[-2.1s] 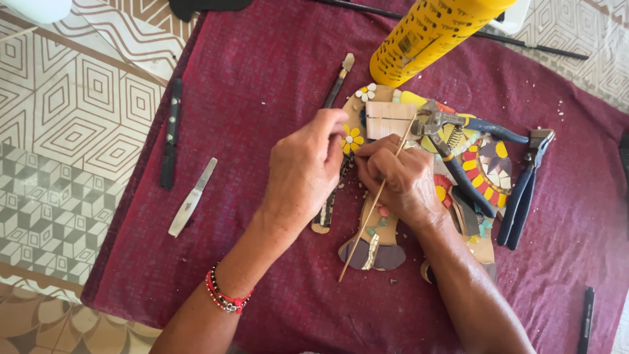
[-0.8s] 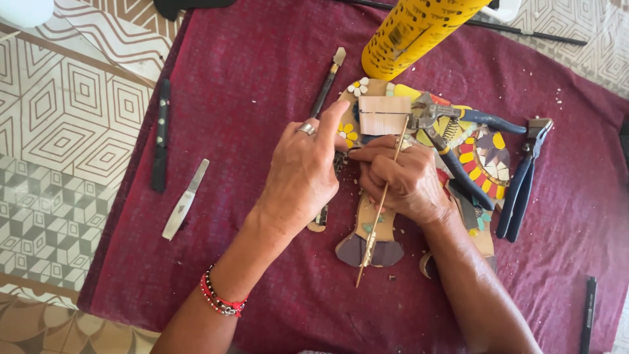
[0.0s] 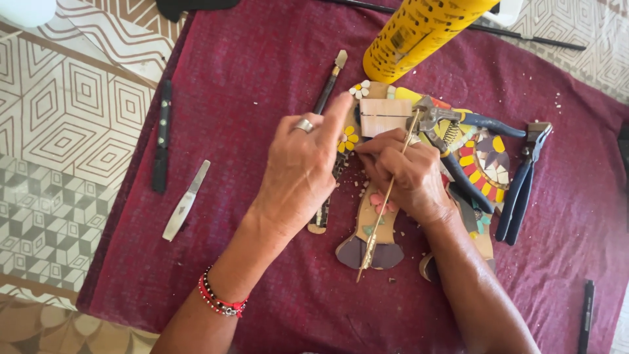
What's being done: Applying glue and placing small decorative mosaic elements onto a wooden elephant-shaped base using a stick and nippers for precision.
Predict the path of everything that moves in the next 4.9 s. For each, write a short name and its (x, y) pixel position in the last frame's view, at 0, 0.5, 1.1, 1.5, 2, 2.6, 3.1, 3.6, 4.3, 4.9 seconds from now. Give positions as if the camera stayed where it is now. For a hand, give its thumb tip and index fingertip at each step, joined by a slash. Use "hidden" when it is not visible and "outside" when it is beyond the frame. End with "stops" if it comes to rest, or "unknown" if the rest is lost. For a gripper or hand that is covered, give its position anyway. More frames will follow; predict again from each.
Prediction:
thin wooden stick: (388, 196) (380, 199) (374, 197) (384, 189) (381, 201) (399, 188) (396, 192) (422, 193) (403, 204) (390, 200)
left hand: (317, 143)/(350, 96) (312, 143)/(320, 81) (316, 136)/(324, 82) (319, 142)/(322, 87) (324, 151)/(331, 104) (331, 142)/(327, 110) (356, 156)/(345, 125) (351, 148)/(344, 122) (357, 165)/(373, 155) (354, 160)/(371, 154)
right hand: (363, 154)/(386, 178) (355, 157)/(376, 177) (357, 148)/(373, 171) (354, 152)/(389, 170) (364, 159)/(380, 178) (373, 149)/(404, 176) (363, 161)/(399, 183) (387, 141)/(424, 169) (378, 171)/(407, 179) (373, 171)/(398, 176)

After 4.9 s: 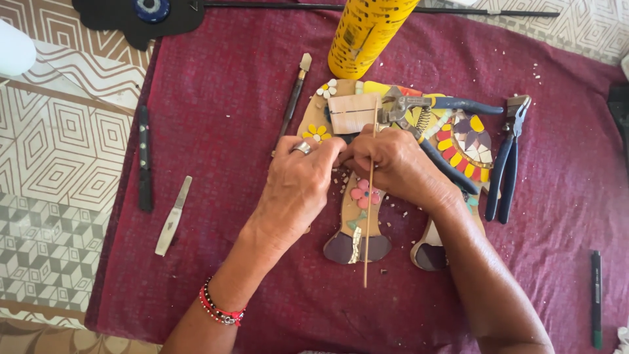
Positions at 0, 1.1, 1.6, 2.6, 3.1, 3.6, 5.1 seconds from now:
thin wooden stick: (371, 194) (394, 196) (398, 189) (406, 195) (391, 197) (386, 193) (392, 205)
tiny mosaic tile piece: hidden (339, 159) (343, 150) hidden hidden (339, 143) (340, 144)
left hand: (328, 159)/(342, 152) (333, 167)/(333, 130) (335, 157)/(339, 127) (337, 165)/(355, 155) (344, 167)/(363, 162) (320, 146)/(320, 111) (335, 145)/(328, 136)
right hand: (352, 167)/(374, 169) (340, 161)/(388, 164) (351, 150)/(391, 160) (369, 165)/(404, 160) (371, 174)/(394, 173) (348, 148)/(391, 155) (342, 144)/(384, 159)

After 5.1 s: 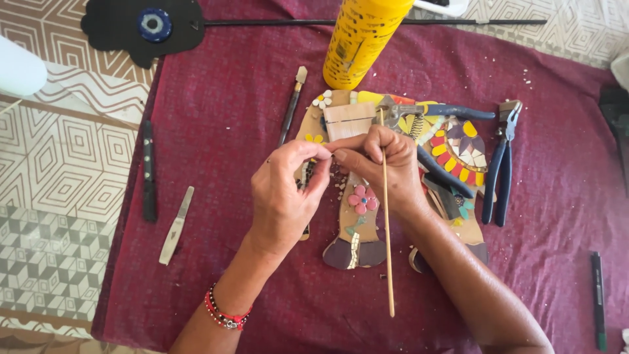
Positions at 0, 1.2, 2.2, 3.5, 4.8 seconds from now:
thin wooden stick: (386, 211) (346, 201) stops
spring tile nippers with blue and yellow handles: (417, 124) (417, 124) (399, 136) (382, 142) (385, 142)
tiny mosaic tile piece: (332, 153) (368, 152) (351, 146) (329, 141) (327, 138)
left hand: (327, 155)/(319, 147) (362, 157)/(370, 156) (345, 150)/(348, 139) (328, 145)/(320, 145) (325, 140)/(310, 139)
right hand: (334, 153)/(375, 167) (376, 148)/(367, 101) (409, 162)/(412, 119) (393, 168)/(401, 129) (392, 164)/(407, 131)

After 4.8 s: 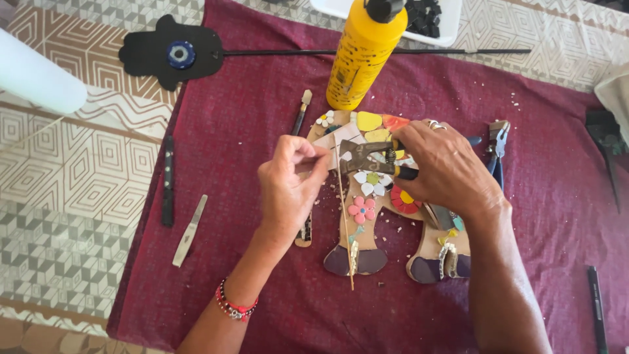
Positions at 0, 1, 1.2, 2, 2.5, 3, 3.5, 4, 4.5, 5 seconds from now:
tiny mosaic tile piece: (329, 153) hidden hidden hidden hidden (340, 159) (342, 163) (344, 165) (347, 166) (350, 168)
left hand: (328, 155)/(314, 154) (321, 174)/(331, 174) (327, 180)/(335, 175) (333, 172)/(337, 184) (338, 175)/(327, 175) (332, 164)/(340, 155) (338, 166)/(345, 156) (343, 173)/(340, 158) (343, 172)/(336, 159) (343, 174)/(343, 164)
right hand: (390, 179)/(403, 149) (406, 176)/(394, 146) (410, 177)/(400, 140) (414, 179)/(401, 141) (414, 180)/(406, 140) (409, 182)/(412, 149) (405, 182)/(408, 150) (416, 161)/(403, 142) (416, 167)/(403, 146) (409, 185)/(391, 151)

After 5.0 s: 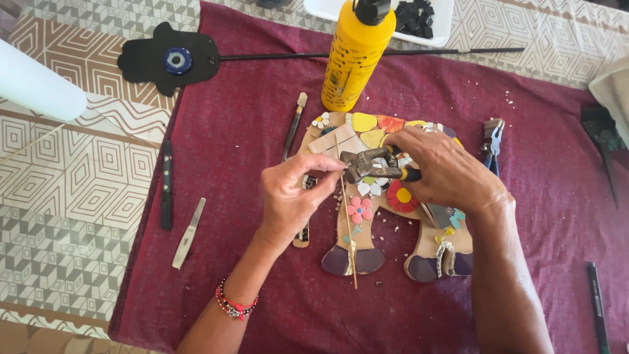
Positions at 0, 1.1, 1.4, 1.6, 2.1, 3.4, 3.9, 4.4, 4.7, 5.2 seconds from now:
spring tile nippers with blue and yellow handles: (385, 164) (385, 166) (386, 167) (387, 166) (387, 167) (393, 143) stops
tiny mosaic tile piece: (346, 167) (344, 170) (345, 169) (344, 170) (345, 169) (344, 164) (317, 166) stops
left hand: (339, 173)/(339, 163) (339, 172)/(340, 163) (338, 172)/(341, 161) (337, 171)/(339, 160) (339, 172)/(340, 161) (338, 171)/(318, 162) (316, 167)/(293, 160) (314, 167)/(289, 165) stops
right hand: (406, 184)/(387, 150) (405, 183)/(392, 160) (406, 183)/(391, 163) (406, 181)/(395, 161) (403, 185)/(388, 165) (381, 172)/(403, 132) (373, 176)/(395, 124) (320, 175)/(314, 169) (318, 170)/(315, 165) (325, 168)/(322, 165)

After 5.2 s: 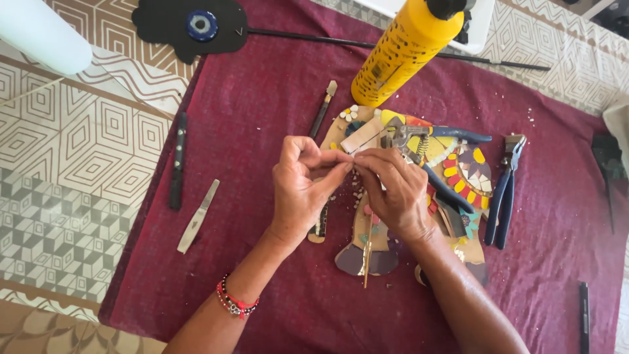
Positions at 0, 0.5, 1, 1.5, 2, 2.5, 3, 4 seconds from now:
left hand: (350, 164)/(323, 157) (323, 155)/(315, 143) (306, 152)/(300, 135) (310, 155)/(307, 136) (315, 155)/(312, 138) stops
right hand: (357, 164)/(355, 161) (357, 163)/(355, 161) (347, 173)/(345, 170) (346, 170)/(346, 169) (345, 170)/(344, 169) (349, 170)/(344, 166) (355, 179)/(347, 176) (375, 171)/(356, 166)

